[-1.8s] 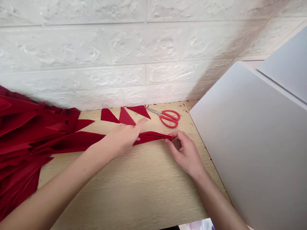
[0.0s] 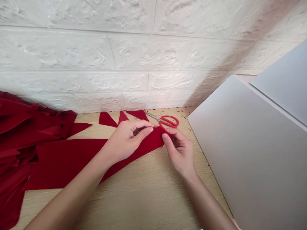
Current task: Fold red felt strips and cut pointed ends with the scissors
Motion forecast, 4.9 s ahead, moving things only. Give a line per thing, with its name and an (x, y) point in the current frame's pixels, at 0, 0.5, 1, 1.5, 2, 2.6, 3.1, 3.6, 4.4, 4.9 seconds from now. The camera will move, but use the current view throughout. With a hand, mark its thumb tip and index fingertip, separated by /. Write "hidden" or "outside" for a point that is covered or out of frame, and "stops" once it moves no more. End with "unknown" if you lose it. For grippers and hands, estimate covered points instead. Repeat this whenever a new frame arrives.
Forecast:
left hand: (154, 128)/(158, 128) (156, 132)/(157, 136) (156, 133)/(157, 139) (156, 137)/(157, 140) (157, 139)/(156, 143) (157, 139)/(156, 143) (158, 137)/(160, 141) (154, 138)/(154, 140) (149, 126)/(149, 127) (151, 128)/(151, 131)
right hand: (162, 134)/(159, 133) (163, 136)/(162, 132) (162, 136)/(161, 134) (158, 139)/(158, 134) (159, 138)/(158, 138) (159, 138)/(159, 140) (159, 139)/(160, 141) (160, 136)/(162, 134) (161, 136)/(165, 132) (162, 138)/(162, 133)

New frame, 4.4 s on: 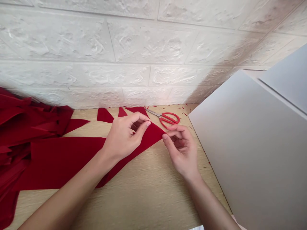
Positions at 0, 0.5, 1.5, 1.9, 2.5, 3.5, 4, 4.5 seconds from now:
left hand: (151, 123)/(151, 124) (153, 125)/(153, 128) (154, 129)/(153, 130) (153, 128)/(150, 133) (154, 129)/(150, 137) (150, 125)/(149, 128) stops
right hand: (164, 134)/(167, 129) (164, 136)/(165, 130) (158, 135)/(160, 135) (158, 135)/(160, 139) (160, 133)/(160, 136) (157, 136)/(158, 135) (157, 137)/(158, 134) (158, 134)/(158, 139)

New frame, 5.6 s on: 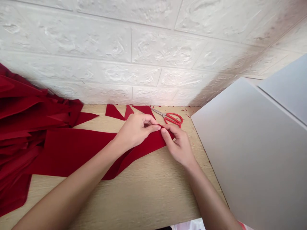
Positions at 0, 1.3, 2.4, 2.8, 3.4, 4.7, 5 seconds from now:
long red felt strip: (89, 147) (90, 155) (90, 152) (88, 153) (74, 151) (48, 156) (50, 155)
red-handled scissors: (168, 118) (168, 118) (168, 118) (168, 117) (171, 121) (144, 134) (144, 134)
left hand: (160, 126)/(159, 130) (91, 142)/(80, 151) (155, 123)/(154, 128) (156, 125)/(154, 128) (137, 99)/(136, 104) (132, 89)/(128, 101) (133, 90)/(128, 102)
right hand: (162, 128)/(158, 131) (163, 122)/(161, 128) (163, 121)/(159, 126) (170, 121)/(171, 117) (168, 121)/(167, 124) (135, 127)/(134, 138) (136, 129)/(133, 138)

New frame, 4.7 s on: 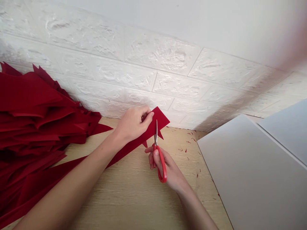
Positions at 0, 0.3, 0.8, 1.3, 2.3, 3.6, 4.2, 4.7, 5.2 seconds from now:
left hand: (152, 113)/(147, 122) (153, 114)/(147, 123) (153, 115)/(147, 123) (153, 116)/(147, 123) (154, 118)/(148, 126) (157, 121)/(150, 129) (158, 124)/(153, 132) (160, 124)/(159, 125) (160, 124)/(159, 124)
right hand: (152, 147)/(146, 156) (152, 148)/(145, 156) (153, 148)/(146, 158) (153, 148)/(147, 159) (155, 146)/(147, 160) (158, 141)/(149, 155) (159, 141)/(151, 156) stops

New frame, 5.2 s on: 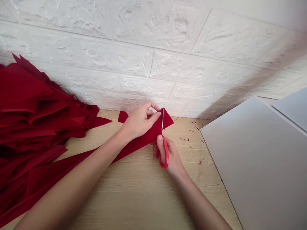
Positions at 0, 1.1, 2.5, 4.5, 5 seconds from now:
long red felt strip: (82, 157) (83, 158) (85, 159) (115, 169) hidden
red-handled scissors: (163, 141) (162, 141) (164, 140) (197, 129) (193, 129)
left hand: (160, 113)/(158, 113) (159, 113)/(158, 117) (161, 118)/(159, 123) (123, 177)/(121, 164) unknown
right hand: (157, 132)/(154, 147) (156, 134)/(154, 149) (156, 134)/(157, 149) (195, 123)/(184, 133) (188, 123)/(181, 134)

